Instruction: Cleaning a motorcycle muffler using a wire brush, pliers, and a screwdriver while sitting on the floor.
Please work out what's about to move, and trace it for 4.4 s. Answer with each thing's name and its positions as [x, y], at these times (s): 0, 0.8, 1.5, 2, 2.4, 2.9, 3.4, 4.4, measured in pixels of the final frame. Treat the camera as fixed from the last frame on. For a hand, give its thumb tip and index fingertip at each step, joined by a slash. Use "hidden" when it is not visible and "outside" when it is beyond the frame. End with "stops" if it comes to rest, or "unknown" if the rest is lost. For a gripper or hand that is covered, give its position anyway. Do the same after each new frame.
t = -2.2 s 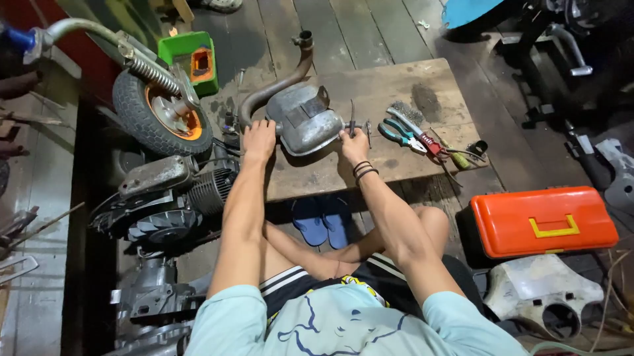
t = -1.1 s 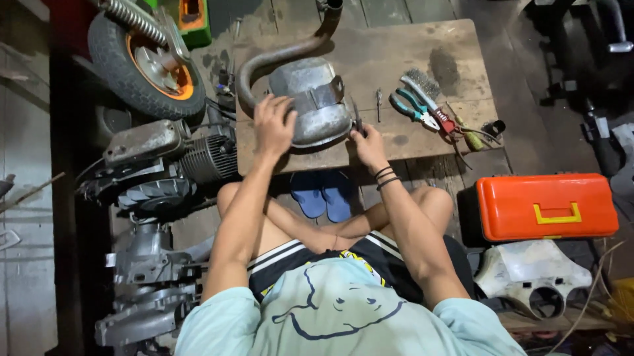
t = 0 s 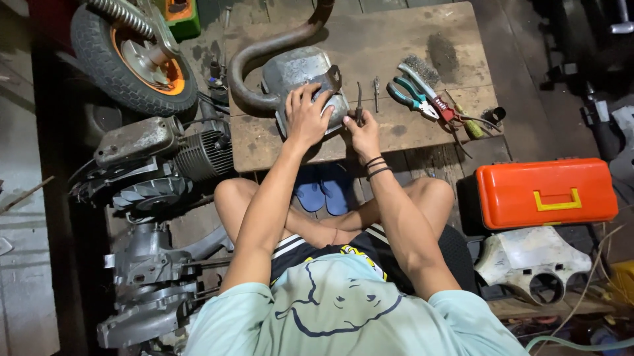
flat metal file: [359, 112] [384, 115] [362, 135] [354, 130] [352, 130] [354, 124] [372, 72] [389, 79]
left hand: [333, 108]/[330, 93] [342, 121]/[333, 89] [342, 114]/[334, 88] [341, 121]/[334, 85] stops
right hand: [345, 116]/[350, 111] [374, 126]/[378, 101] [364, 132]/[376, 116] [352, 136]/[356, 123] [349, 139]/[353, 126] [352, 134]/[355, 117] [364, 77]/[365, 61] [387, 83]/[386, 68]

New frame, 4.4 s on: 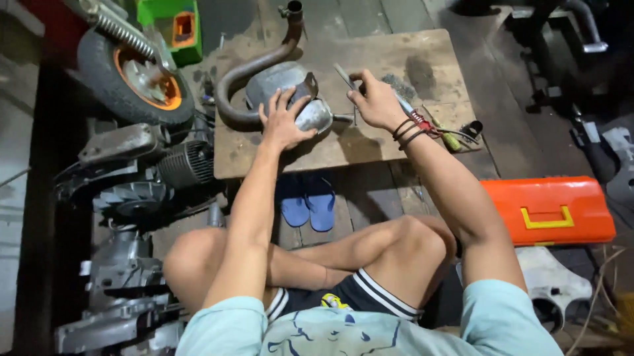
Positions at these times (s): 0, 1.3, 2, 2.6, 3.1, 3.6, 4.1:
flat metal file: [355, 88] [321, 138] [322, 138] [326, 130] [323, 138] [326, 132] [326, 133]
right hand: [352, 91]/[352, 78] [316, 134]/[326, 121] [316, 137]/[323, 129] [324, 127]/[327, 119] stops

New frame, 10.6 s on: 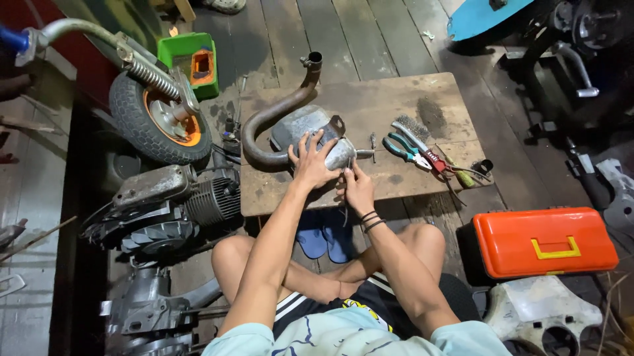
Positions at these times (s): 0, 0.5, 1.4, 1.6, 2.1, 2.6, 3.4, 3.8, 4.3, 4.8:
flat metal file: [350, 175] [370, 154] [371, 170] [402, 165] [435, 172] [431, 169] [422, 182] stops
left hand: [339, 173]/[336, 142] [339, 173]/[336, 142] [328, 157]/[332, 145] [301, 153]/[296, 151] [356, 173]/[353, 170] [368, 182]/[363, 178] [285, 174]/[280, 149] [282, 163]/[277, 149] [274, 149]/[275, 143] [269, 147]/[267, 132]
right hand: [345, 169]/[351, 160] [365, 151]/[365, 143] [364, 170]/[364, 154] [391, 162]/[398, 154] [425, 175]/[423, 157] [421, 166]/[419, 151] [369, 167]/[368, 148] [361, 167]/[359, 147] [360, 148]/[360, 145] [372, 129]/[373, 122]

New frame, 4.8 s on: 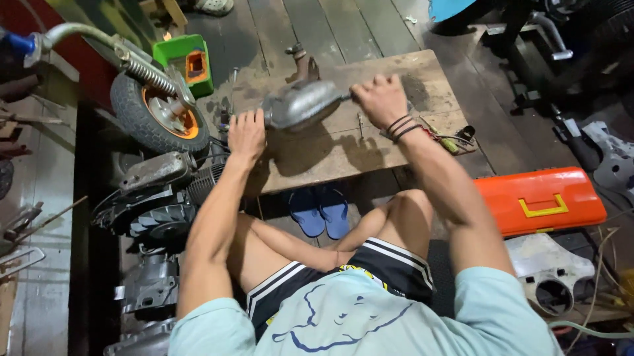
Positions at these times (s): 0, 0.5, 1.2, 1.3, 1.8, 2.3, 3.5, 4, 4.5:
metal muffler with curved pipe: [302, 105] [290, 91] [286, 107] [286, 107] [286, 105] [304, 93] [296, 109] [291, 112] [319, 107]
left hand: [261, 126]/[259, 111] [248, 119]/[244, 101] [252, 135]/[253, 118] [253, 135]/[254, 117] [254, 134]/[255, 113] [269, 119]/[256, 105] [268, 134]/[252, 121] [264, 137]/[248, 125] [276, 120]/[269, 116]
right hand: [355, 98]/[356, 91] [353, 59]/[358, 45] [335, 65]/[342, 56] [334, 62]/[332, 57] [327, 75]/[324, 61] [351, 61]/[352, 45] [349, 163]/[338, 142] [340, 165]/[336, 152] [355, 202]/[358, 183]

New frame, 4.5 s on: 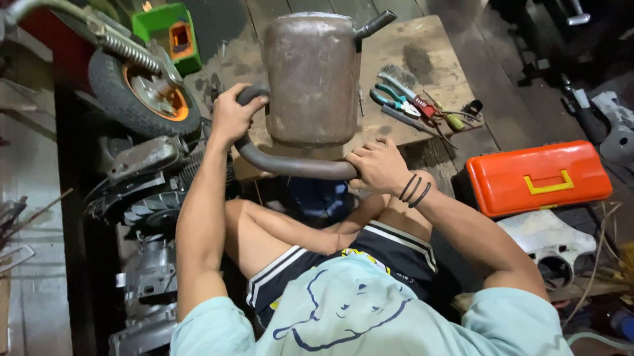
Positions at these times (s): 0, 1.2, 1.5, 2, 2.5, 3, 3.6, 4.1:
metal muffler with curved pipe: [311, 82] [304, 109] [305, 110] [306, 112] [301, 105] stops
red-handled wire brush: [406, 92] [406, 92] [406, 92] [406, 92] [406, 87] [422, 59] [344, 91] [337, 109]
left hand: [265, 97]/[257, 93] [276, 122]/[260, 135] [276, 122]/[261, 133] [273, 110]/[266, 112] [378, 109]/[377, 99] [376, 106]/[372, 96] [288, 103]/[283, 95] [333, 109]/[329, 108]
right hand: [351, 183]/[354, 162] [349, 175]/[350, 158] [348, 176]/[352, 159] [373, 137]/[375, 123] [417, 110]/[426, 96] [428, 87]/[428, 82] [357, 121]/[358, 114] [358, 125]/[361, 114]

